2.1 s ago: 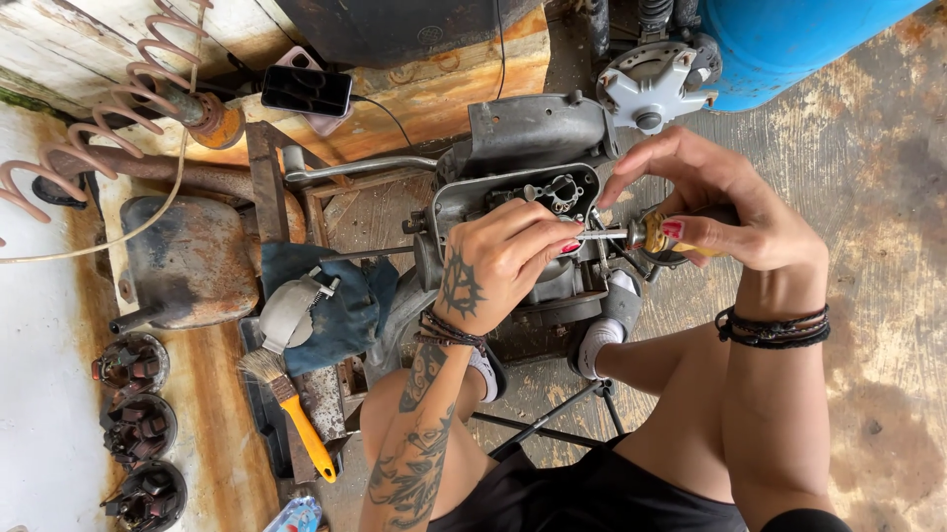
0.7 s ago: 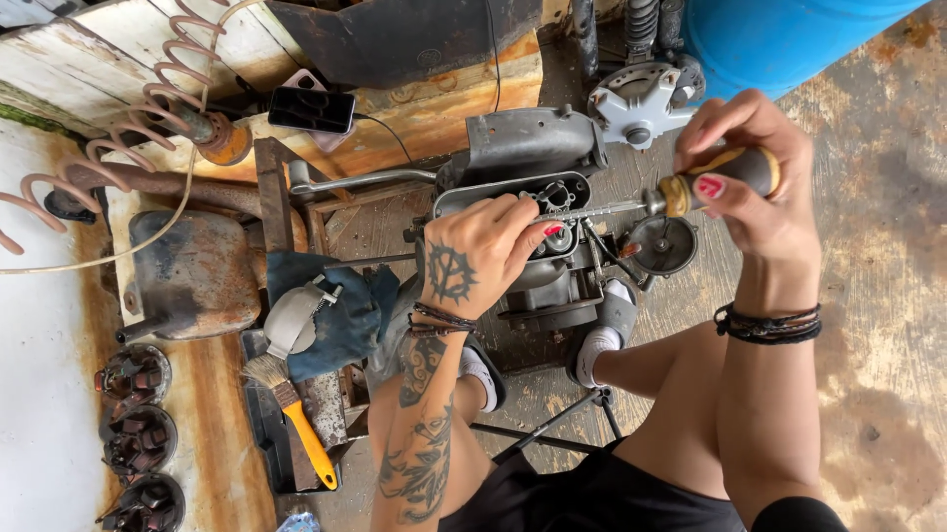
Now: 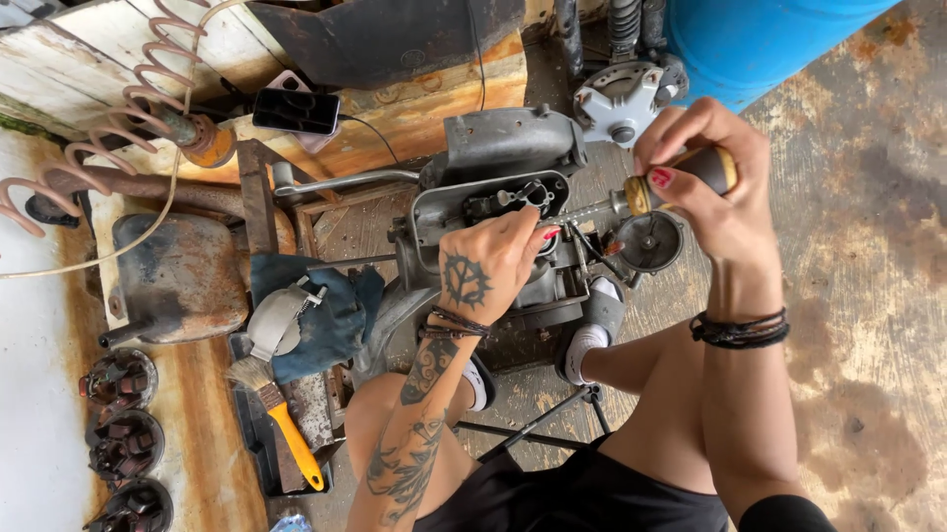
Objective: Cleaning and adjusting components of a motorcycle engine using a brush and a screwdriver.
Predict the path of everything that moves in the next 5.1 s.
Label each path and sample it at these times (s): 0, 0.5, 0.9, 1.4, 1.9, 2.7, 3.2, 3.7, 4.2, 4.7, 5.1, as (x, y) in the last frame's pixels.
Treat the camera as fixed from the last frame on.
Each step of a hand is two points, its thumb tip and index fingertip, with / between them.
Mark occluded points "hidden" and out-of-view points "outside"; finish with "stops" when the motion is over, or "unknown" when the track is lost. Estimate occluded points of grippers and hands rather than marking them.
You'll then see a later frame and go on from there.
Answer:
yellow and black screwdriver: (642, 194) (700, 166) (604, 208) (577, 251) (572, 252) (548, 255) (525, 250) (496, 237) (680, 166) (633, 168) (696, 153)
left hand: (544, 224)/(527, 231) (509, 208)/(473, 225) (519, 225)/(501, 219) (494, 233)/(476, 207) (546, 243)/(534, 215) (347, 189)/(379, 244) (340, 184)/(364, 238) (302, 189)/(331, 237) (388, 168)/(402, 159) (537, 233)/(541, 222) (543, 250)/(549, 243)
right hand: (660, 172)/(663, 163) (726, 137)/(730, 129) (620, 208)/(603, 191) (621, 255)/(569, 251) (615, 218)/(552, 243) (583, 230)/(531, 251) (537, 251)/(511, 211) (510, 262)/(509, 226) (710, 129)/(749, 107) (669, 126)/(652, 130) (791, 135)/(718, 90)

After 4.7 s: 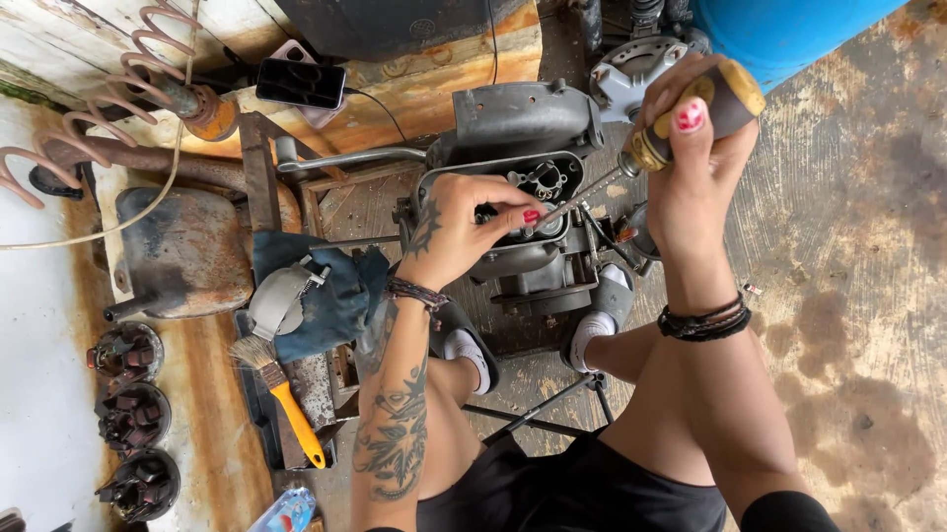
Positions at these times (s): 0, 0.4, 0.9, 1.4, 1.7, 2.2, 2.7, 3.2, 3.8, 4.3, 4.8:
yellow and black screwdriver: (648, 149) (719, 135) (677, 117) (624, 152) (619, 153) (621, 153) (638, 164) (656, 170) (620, 173) (624, 169) (628, 159)
left hand: (542, 217)/(547, 206) (548, 236)/(555, 228) (522, 185)/(518, 195) (571, 203)/(577, 186) (575, 204)/(579, 199) (569, 207)/(575, 194) (577, 209)/(585, 198) (580, 212)/(590, 202) (522, 192)/(518, 188) (529, 234)/(514, 216) (528, 237)/(511, 219)
right hand: (691, 103)/(672, 108) (831, 116)/(748, 63) (721, 84)/(716, 48) (634, 127)/(652, 90) (620, 130)/(646, 96) (617, 130)/(641, 92) (689, 114)/(673, 119) (715, 133)/(674, 147) (688, 150)/(670, 113) (700, 119)/(699, 104) (750, 97)/(698, 103)

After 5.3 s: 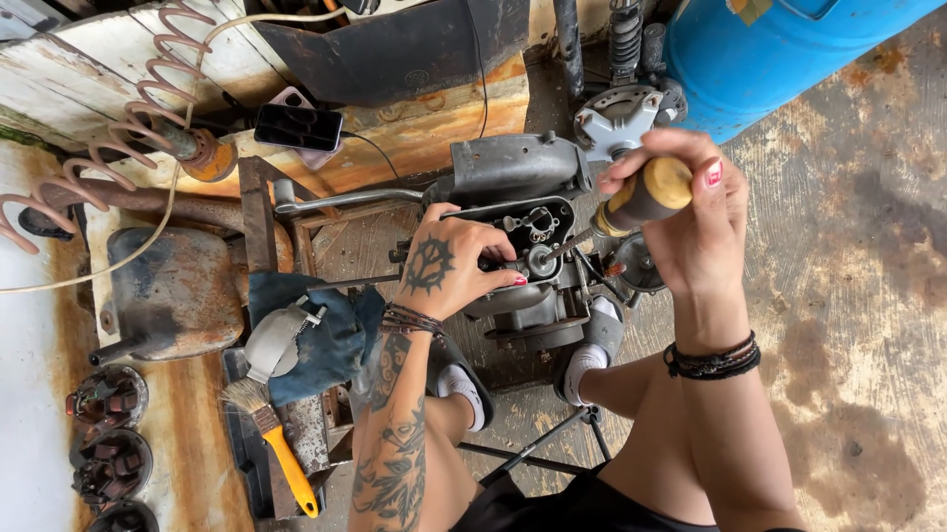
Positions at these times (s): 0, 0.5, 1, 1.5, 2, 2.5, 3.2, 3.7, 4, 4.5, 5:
left hand: (524, 276)/(510, 262) (516, 275)/(510, 258) (524, 274)/(510, 258) (534, 255)/(532, 241) (592, 251)/(570, 243) (577, 240)/(586, 231) (586, 248)/(582, 230) (571, 243)/(575, 243) (576, 249)/(557, 241) (589, 260)/(560, 246) (564, 245)/(570, 240)
right hand: (710, 171)/(647, 145) (709, 176)/(672, 129) (699, 179)/(660, 169) (691, 172)/(659, 138) (659, 220)/(649, 154) (666, 186)/(667, 131) (669, 177)/(697, 159) (676, 184)/(669, 145) (661, 179)/(655, 144) (627, 189)/(606, 171) (694, 181)/(674, 159)

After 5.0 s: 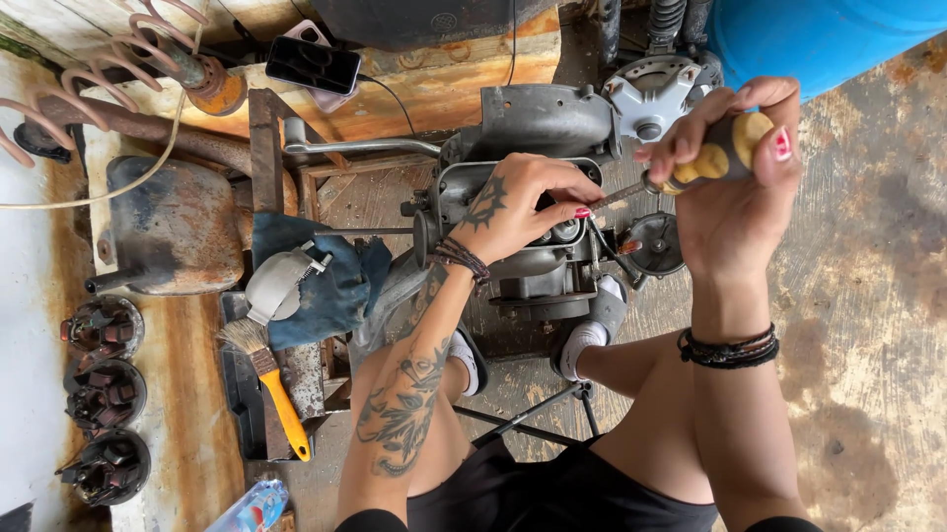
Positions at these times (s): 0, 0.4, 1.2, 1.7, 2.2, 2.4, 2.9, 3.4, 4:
left hand: (593, 208)/(601, 203) (594, 212)/(599, 203) (601, 215)/(591, 208) (610, 221)/(585, 211) (608, 216)/(594, 217) (614, 223)/(589, 211) (605, 215)/(599, 208) (609, 217)/(593, 215) (615, 217)/(615, 198)
right hand: (764, 138)/(739, 116) (780, 148)/(723, 116) (799, 111)/(744, 105) (802, 167)/(721, 122) (783, 158)/(709, 96) (789, 126)/(739, 114) (740, 151)/(743, 119) (768, 151)/(730, 91) (757, 138)/(726, 98)

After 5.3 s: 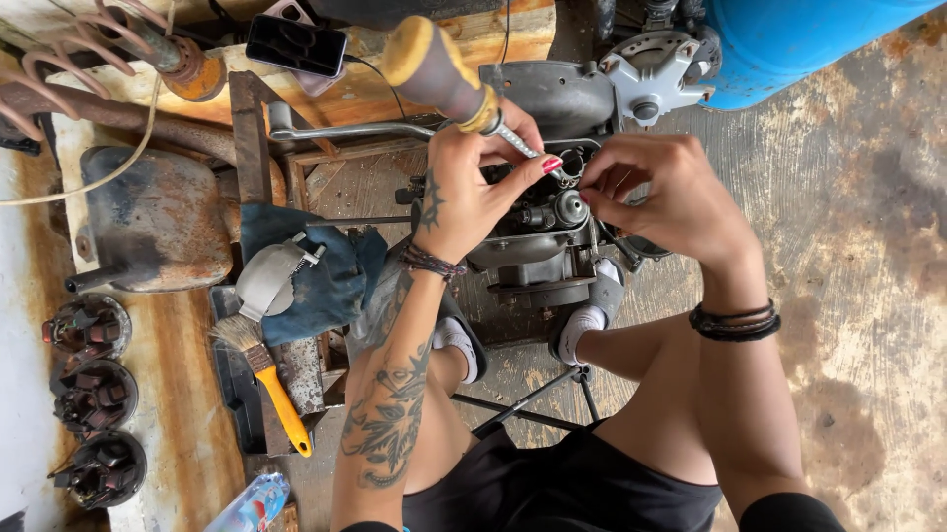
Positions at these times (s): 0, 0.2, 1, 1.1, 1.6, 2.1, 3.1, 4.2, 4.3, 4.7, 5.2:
yellow and black screwdriver: (476, 109) (467, 107) (451, 124) (459, 142) (444, 299) hidden hidden hidden hidden hidden hidden
round metal engine cover: (645, 241) (645, 241) (645, 241) (645, 241) (645, 241) (645, 241) (659, 232) (688, 255) (679, 254) (677, 237) (667, 241)
small round metal carburetor cap: (571, 208) (571, 208) (870, 94) outside hidden hidden hidden hidden hidden hidden hidden
left hand: (556, 152)/(534, 150) (550, 151)/(527, 151) (550, 166)/(529, 167) (560, 182)/(538, 180) (444, 313)/(462, 296) (470, 378)/(468, 385) (506, 251)/(497, 270) (503, 357)/(497, 375) (503, 347)/(493, 364) (490, 359)/(484, 354) (492, 355)/(482, 350)
right hand: (584, 192)/(584, 192) (630, 163)/(610, 160) (834, 102)/(818, 114) (938, 69)/(923, 98) (663, 268)/(658, 268) (650, 251)/(640, 252) (644, 235)/(661, 258) (682, 253)/(687, 274) (671, 249)/(680, 269) (669, 239)/(680, 248) (663, 261)/(677, 255)

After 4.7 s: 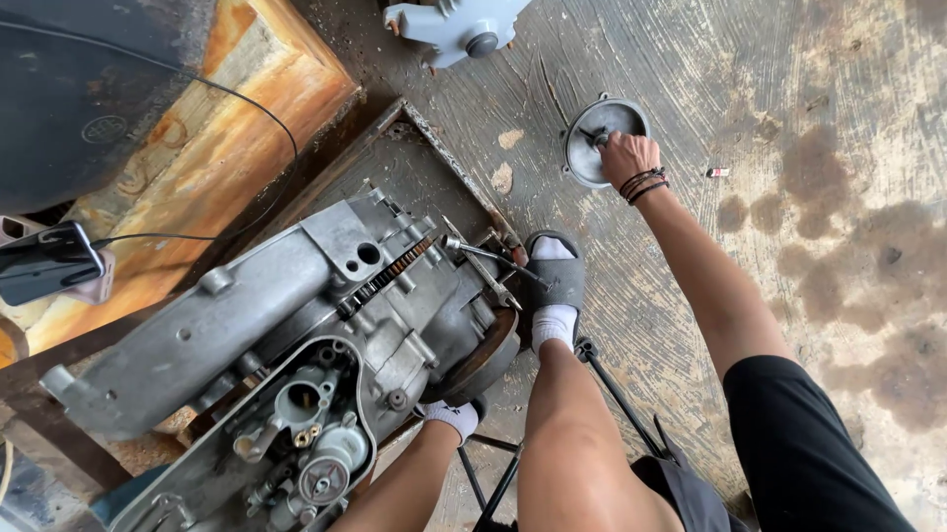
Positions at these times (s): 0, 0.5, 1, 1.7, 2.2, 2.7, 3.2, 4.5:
round metal engine cover: (607, 143) (598, 155) (598, 161) (606, 170) (606, 170) hidden hidden hidden
left hand: (468, 398)/(466, 386) (466, 397)/(459, 389) (469, 402)/(455, 396) outside outside outside outside outside
right hand: (599, 150)/(618, 152) (606, 178)/(619, 162) (602, 180)/(601, 170) (676, 218)/(661, 212) unknown

